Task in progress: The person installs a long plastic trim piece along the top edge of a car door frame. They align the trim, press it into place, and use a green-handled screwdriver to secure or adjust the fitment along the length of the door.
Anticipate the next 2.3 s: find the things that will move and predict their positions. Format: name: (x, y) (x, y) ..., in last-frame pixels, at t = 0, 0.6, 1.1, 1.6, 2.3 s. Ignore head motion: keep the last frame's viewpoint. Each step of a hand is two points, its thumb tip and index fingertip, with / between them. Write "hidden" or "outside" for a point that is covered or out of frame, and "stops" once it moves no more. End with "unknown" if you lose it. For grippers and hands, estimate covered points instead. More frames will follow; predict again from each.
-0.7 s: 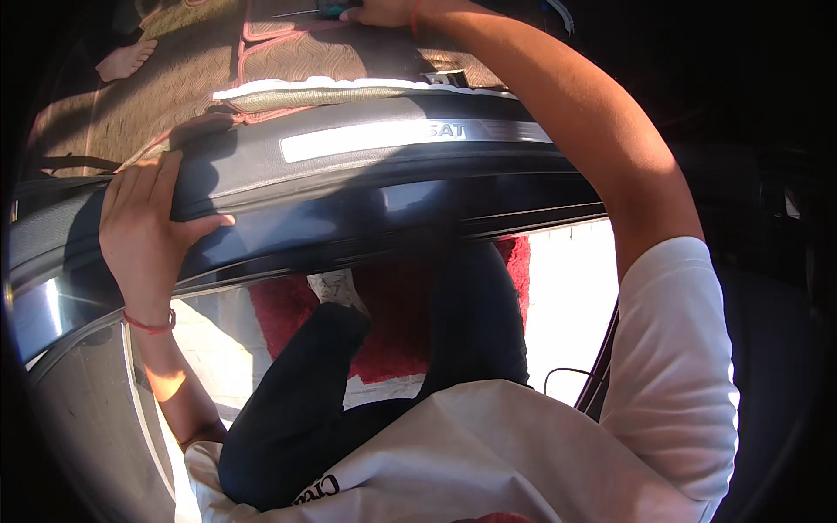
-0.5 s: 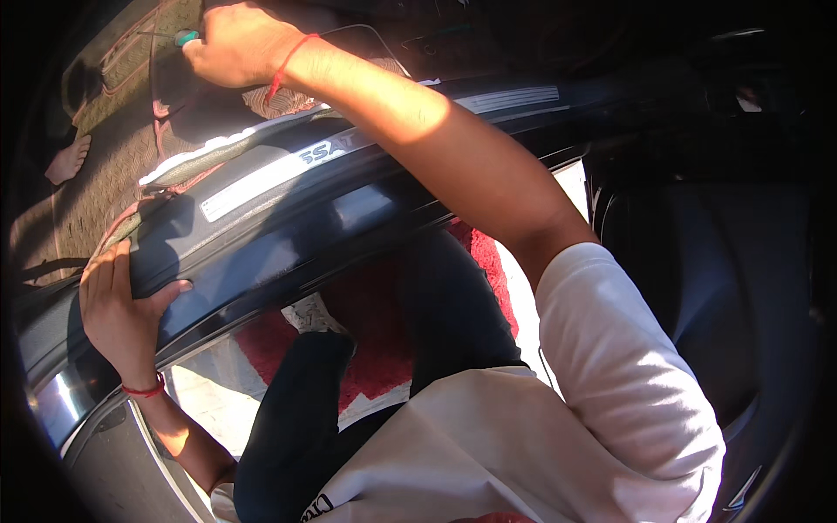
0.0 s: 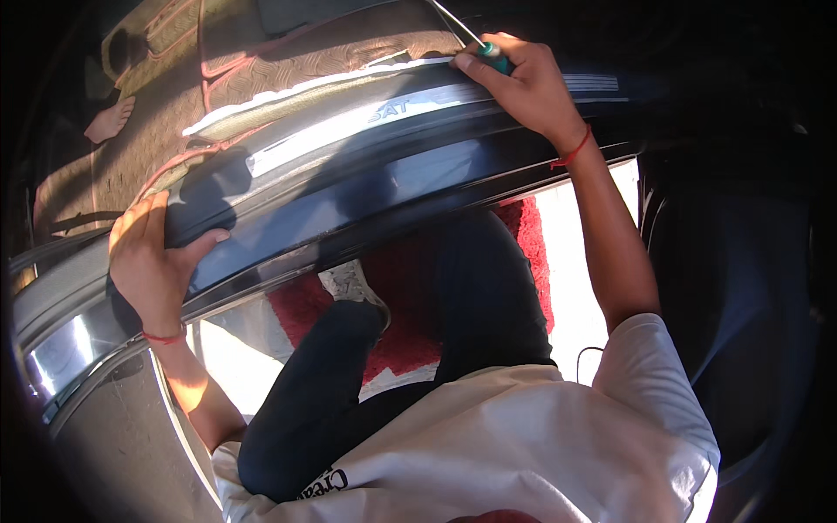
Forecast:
green-handled screwdriver: (484, 48) (505, 58) (409, 69) (149, 175) (185, 201)
left hand: (208, 234)/(159, 196) (290, 212)/(220, 153) (283, 213)/(217, 162) (292, 217)/(233, 164) (295, 224)/(262, 179)
right hand: (461, 64)/(470, 63) (472, 67)/(482, 74) (364, 95)/(372, 103) (144, 225)/(179, 200) (168, 231)/(194, 213)

